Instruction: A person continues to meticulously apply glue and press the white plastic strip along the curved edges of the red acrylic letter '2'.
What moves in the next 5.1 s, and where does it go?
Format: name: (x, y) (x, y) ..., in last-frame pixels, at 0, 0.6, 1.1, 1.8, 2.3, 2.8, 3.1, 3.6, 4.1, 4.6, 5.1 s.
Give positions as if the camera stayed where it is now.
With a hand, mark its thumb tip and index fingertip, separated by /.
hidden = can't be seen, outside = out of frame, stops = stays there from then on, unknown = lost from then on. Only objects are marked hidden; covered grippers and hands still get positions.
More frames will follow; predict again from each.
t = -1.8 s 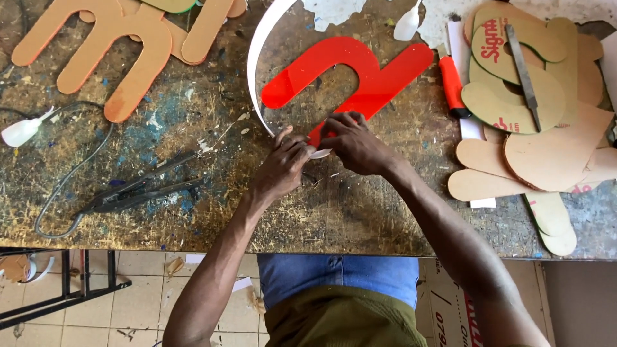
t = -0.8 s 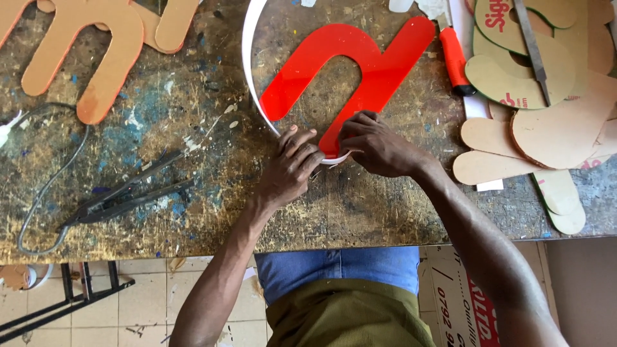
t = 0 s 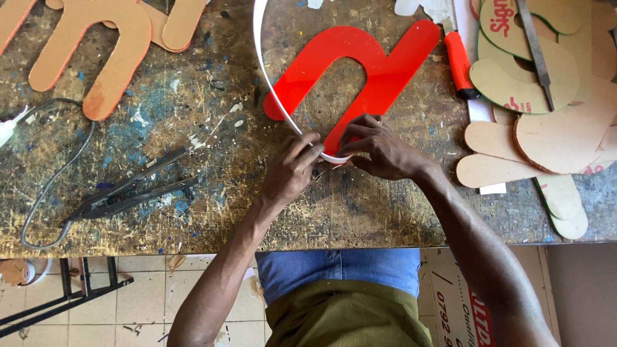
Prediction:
red acrylic letter: (385, 77) (384, 71) (382, 74) (385, 75) (386, 76) (387, 73) (388, 68) (384, 73) (378, 84) (379, 64) (377, 62)
white plastic strip: (259, 53) (304, 44) (300, 51) (303, 48) (303, 50) (306, 42) (307, 37) (305, 39) (302, 59) (301, 78) (300, 90)
small white glue bottle: (407, 6) (407, 6) (407, 6) (407, 6) (407, 6) (407, 6) (407, 6) (407, 6) (384, 43) (373, 91) (355, 112)
left hand: (313, 156)/(323, 149) (323, 158)/(334, 149) (331, 167)/(334, 167) (334, 166)/(332, 169) (334, 166)/(332, 169) (332, 166)/(326, 175) (328, 166)/(323, 175) (330, 169)/(333, 169) (334, 166)/(332, 167) (328, 177)/(328, 177) (332, 170)/(333, 173)
right hand: (353, 161)/(345, 161) (351, 162)/(345, 162) (356, 157)/(349, 160) (356, 159)/(350, 162) (356, 159)/(350, 162) (355, 159)/(347, 162) (359, 159)/(341, 158) (406, 20)/outside (383, 49)/(382, 29) (368, 82)/(367, 85) (346, 114)/(349, 111)

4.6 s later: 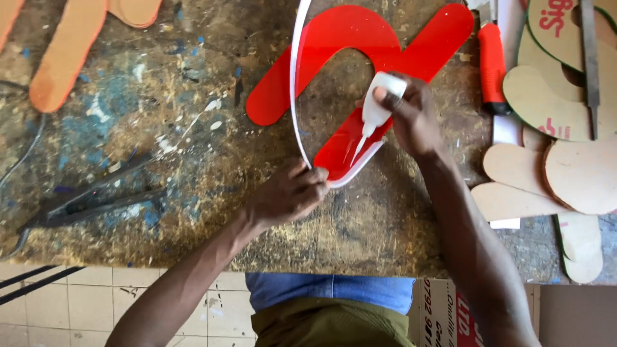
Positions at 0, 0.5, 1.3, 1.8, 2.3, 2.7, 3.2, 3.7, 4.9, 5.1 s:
red acrylic letter: (390, 62) (388, 61) (404, 70) (409, 88) (408, 89) (404, 89) (410, 73) (399, 83) (398, 95) (400, 98)
white plastic strip: (293, 72) (292, 85) (300, 80) (298, 89) (298, 91) (297, 92) (298, 90) (299, 90) (300, 81) (300, 84)
small white glue bottle: (380, 101) (354, 127) (360, 145) (361, 167) (366, 165) (372, 158) (405, 123) (347, 114) (343, 120) (343, 120)
left hand: (318, 191)/(318, 196) (323, 190)/(323, 197) (330, 192)/(326, 194) (331, 200)/(325, 204) (331, 200)/(327, 203) (328, 203)/(326, 202) (328, 193)/(326, 201) (320, 202)/(324, 209) (328, 201)/(327, 203) (330, 202)/(331, 202)
right hand: (375, 90)/(373, 92) (342, 133)/(348, 124) (349, 159)/(353, 141) (350, 179)/(353, 160) (352, 176)/(357, 159) (360, 169)/(361, 152) (384, 129)/(407, 106) (347, 123)/(346, 103) (362, 197)/(352, 202) (360, 192)/(351, 198)

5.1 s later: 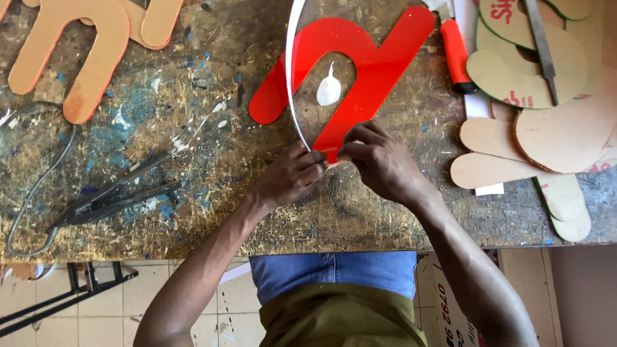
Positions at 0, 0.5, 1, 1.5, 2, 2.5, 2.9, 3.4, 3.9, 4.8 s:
red acrylic letter: (374, 67) (373, 68) (372, 69) (373, 70) (366, 68) (358, 57) (355, 57) (356, 56) (340, 61) (323, 60)
white plastic strip: (288, 64) (288, 53) (287, 51) (288, 54) (283, 51) (298, 26) (300, 24) (298, 30) (304, 29) (293, 46)
left hand: (324, 172)/(325, 171) (321, 171)/(321, 172) (321, 169)/(326, 172) (308, 172)/(325, 173) (308, 168)/(315, 173) (335, 172)/(349, 178) (338, 171)/(357, 172) (321, 154)/(342, 146) (339, 167)/(339, 161) (340, 161)/(341, 162)
right hand: (349, 156)/(342, 160) (348, 156)/(340, 160) (348, 158)/(340, 161) (408, 128)/(409, 98) (356, 135)/(355, 119) (372, 98)/(368, 86) (361, 133)/(375, 96) (357, 149)/(374, 102) (362, 150)/(367, 100) (365, 164)/(349, 151)

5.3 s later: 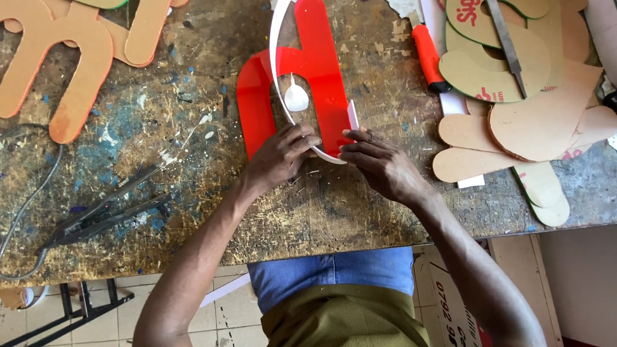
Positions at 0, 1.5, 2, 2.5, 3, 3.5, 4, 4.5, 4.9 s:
red acrylic letter: (314, 66) (290, 78) (289, 75) (286, 74) (284, 73) (288, 77) (289, 75) stops
white plastic strip: (273, 58) (246, 62) (250, 59) (256, 55) (252, 49) (260, 63) (262, 64) (261, 53) (260, 60)
small white glue bottle: (296, 97) (296, 97) (296, 97) (296, 97) (286, 100) (369, 119) (382, 104) (382, 47) (381, 51)
left hand: (305, 151)/(319, 145) (331, 152)/(331, 147) (327, 151)/(338, 149) (332, 152)/(334, 150) (332, 150)/(331, 147) (333, 151)/(338, 145) (333, 151)/(337, 149) (330, 148)/(330, 142) (326, 151)/(329, 145)
right hand: (353, 160)/(340, 159) (360, 150)/(346, 144) (360, 148)/(349, 146) (352, 132)/(339, 123) (301, 114)/(286, 92) (360, 124)/(356, 111) (371, 115)/(371, 79) (370, 73)/(375, 63) (365, 86)/(377, 74)

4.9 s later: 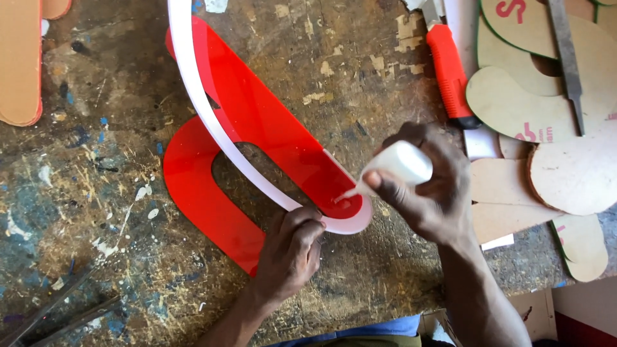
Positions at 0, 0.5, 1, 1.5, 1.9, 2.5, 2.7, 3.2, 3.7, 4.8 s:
red acrylic letter: (255, 118) (261, 120) (261, 114) (262, 114) (263, 115) (256, 123) (255, 135) (254, 160) (252, 162) (257, 153)
white plastic strip: (204, 110) (213, 114) (213, 113) (213, 114) (213, 115) (211, 115) (206, 127) (211, 164) (223, 169) (233, 162)
small white glue bottle: (397, 166) (368, 185) (362, 186) (364, 189) (371, 199) (432, 113) (366, 128) (361, 122) stops
left hand: (315, 223)/(318, 228) (321, 234)/(329, 233) (320, 235)/(330, 232) (325, 237)/(330, 234) (322, 237)/(330, 234) (321, 229)/(324, 233) (318, 234)/(325, 242) (320, 232)/(327, 242) (318, 233)/(330, 247) (316, 226)/(330, 239)
right hand: (367, 180)/(384, 151) (339, 191)/(347, 179) (334, 193)/(344, 183) (335, 195)/(349, 184) (343, 203)/(351, 188) (402, 131)/(440, 106) (353, 142)/(366, 107) (368, 248)/(351, 254) (360, 242)/(353, 246) (360, 236)/(349, 238)

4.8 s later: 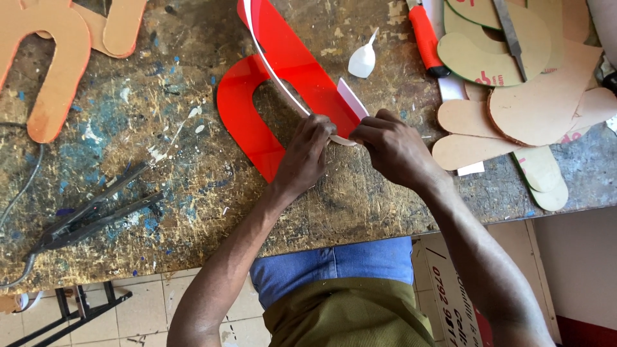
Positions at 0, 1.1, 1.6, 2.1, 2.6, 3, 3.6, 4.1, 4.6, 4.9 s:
white plastic strip: (270, 69) (278, 69) (275, 62) (281, 72) (286, 75) (284, 75) (287, 78) stops
right hand: (359, 138)/(351, 143) (366, 138)/(366, 145) (369, 135)/(360, 140) (371, 133)/(357, 136) (367, 133)/(356, 135) (370, 133)/(350, 129) (362, 134)/(355, 136) (361, 135)/(355, 136) (355, 138)/(353, 137) (355, 138)/(355, 139)

